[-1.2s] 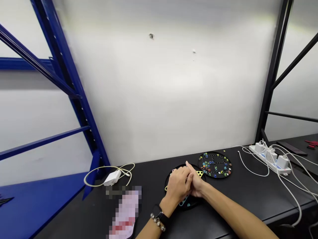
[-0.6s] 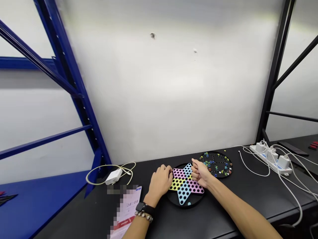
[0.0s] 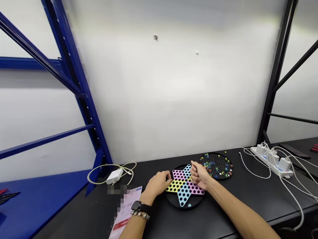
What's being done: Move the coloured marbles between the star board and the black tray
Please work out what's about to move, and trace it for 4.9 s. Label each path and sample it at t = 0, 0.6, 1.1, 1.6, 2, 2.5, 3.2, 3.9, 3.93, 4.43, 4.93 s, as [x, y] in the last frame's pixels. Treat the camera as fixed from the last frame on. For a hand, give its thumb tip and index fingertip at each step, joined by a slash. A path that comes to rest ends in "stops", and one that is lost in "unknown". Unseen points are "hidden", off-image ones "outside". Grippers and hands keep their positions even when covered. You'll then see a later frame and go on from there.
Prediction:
star-shaped Chinese checkers board: [186, 187] [186, 187] [186, 187] [186, 187] [187, 185] [182, 177] stops
left hand: [170, 180]/[169, 181] [174, 177]/[172, 183] [185, 169]/[183, 177] [193, 180]/[193, 165] [190, 187]/[186, 170] [182, 179]/[182, 170] stops
right hand: [191, 161]/[196, 170] [190, 162]/[194, 171] [185, 166]/[186, 181] [198, 155]/[204, 163] [206, 161]/[208, 159] [183, 183]/[183, 176] [188, 175]/[188, 171] [232, 162]/[229, 162] [232, 163]/[229, 163] [233, 159]/[232, 161] [230, 172]/[232, 173]

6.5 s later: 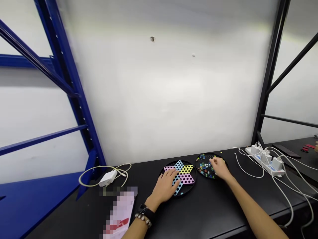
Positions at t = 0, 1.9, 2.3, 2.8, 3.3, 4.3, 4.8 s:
left hand: [179, 179]/[179, 171] [179, 181]/[179, 172] [179, 181]/[179, 172] [179, 180]/[179, 171] [180, 180]/[179, 171] [179, 180]/[179, 172] [200, 193]/[200, 188]

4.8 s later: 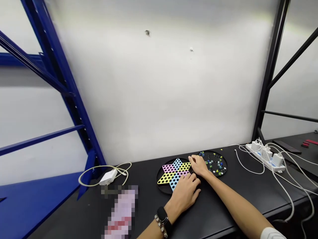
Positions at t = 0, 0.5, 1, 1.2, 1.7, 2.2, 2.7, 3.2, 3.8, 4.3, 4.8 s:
red marble: hidden hidden hidden [195, 207] [191, 235] hidden hidden hidden hidden hidden hidden
left hand: [201, 190]/[201, 185] [196, 192]/[196, 190] [194, 192]/[186, 197] [196, 194]/[186, 195] outside/[194, 236] [189, 167]/[186, 170] [193, 164]/[191, 168] [194, 171]/[194, 172] [190, 173]/[193, 174] stops
right hand: [190, 156]/[192, 165] [188, 160]/[187, 168] [195, 153]/[192, 164] [192, 157]/[191, 166] [192, 157]/[192, 167] [192, 156]/[192, 166] [194, 154]/[194, 164] [210, 146]/[207, 152] [209, 160]/[207, 160] [210, 149]/[209, 148] [203, 156]/[204, 157]

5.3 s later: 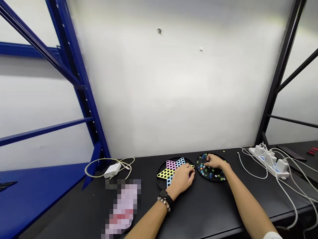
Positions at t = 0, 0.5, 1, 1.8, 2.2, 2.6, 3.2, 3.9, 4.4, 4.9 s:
handful of dark blue marbles: hidden hidden hidden hidden hidden [209, 158] [209, 155] [226, 153] [218, 155] [184, 153]
left hand: [194, 172]/[194, 174] [193, 172]/[194, 174] [193, 172]/[194, 175] [197, 174]/[202, 171] [199, 171]/[201, 172] [197, 158]/[198, 156] [203, 164]/[206, 163] [227, 173]/[225, 169] [217, 157]/[218, 154] [187, 153]/[190, 152]
right hand: [205, 165]/[208, 161] [201, 159]/[202, 157] [208, 148]/[208, 152] [210, 176]/[210, 176] [209, 183]/[209, 180] [205, 151]/[203, 156] [208, 147]/[207, 151] [227, 148]/[225, 148] [217, 147]/[215, 150] [203, 148]/[205, 154]

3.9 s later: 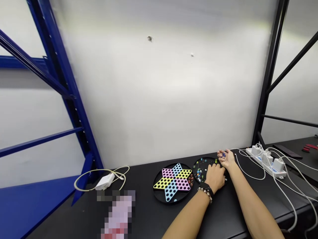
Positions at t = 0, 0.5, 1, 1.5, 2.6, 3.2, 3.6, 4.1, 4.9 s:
handful of dark blue marbles: [224, 155] [215, 158] [180, 159] hidden hidden hidden hidden hidden hidden
left hand: [225, 177]/[223, 173] [214, 161]/[215, 158] [183, 159]/[186, 158] [174, 165]/[177, 165] [177, 171]/[179, 170] [178, 175]/[180, 174] [180, 177]/[181, 175] stops
right hand: [224, 150]/[222, 150] [214, 150]/[212, 154] [200, 152]/[202, 158] [176, 164]/[176, 168] [207, 151]/[206, 154] [205, 162]/[202, 161] [208, 162]/[205, 159] [204, 162]/[201, 159] [200, 161]/[200, 161]

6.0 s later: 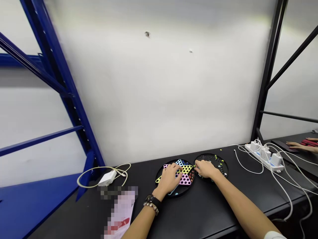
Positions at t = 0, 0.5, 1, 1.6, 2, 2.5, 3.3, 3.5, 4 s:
handful of light blue marbles: hidden hidden hidden hidden hidden hidden hidden [199, 163] [222, 153]
left hand: [181, 172]/[182, 171] [181, 172]/[182, 171] [181, 172]/[182, 171] [181, 172]/[182, 171] [181, 172]/[182, 170] outside/[219, 234] [194, 169]/[192, 172] [191, 168]/[192, 167] [214, 179]/[215, 175]
right hand: [196, 168]/[196, 168] [198, 161]/[200, 162] [201, 162]/[201, 164] [198, 176]/[198, 175] [199, 167]/[200, 168] [200, 164]/[201, 167] [185, 165]/[190, 174] [195, 152]/[196, 159] [225, 146]/[220, 146]

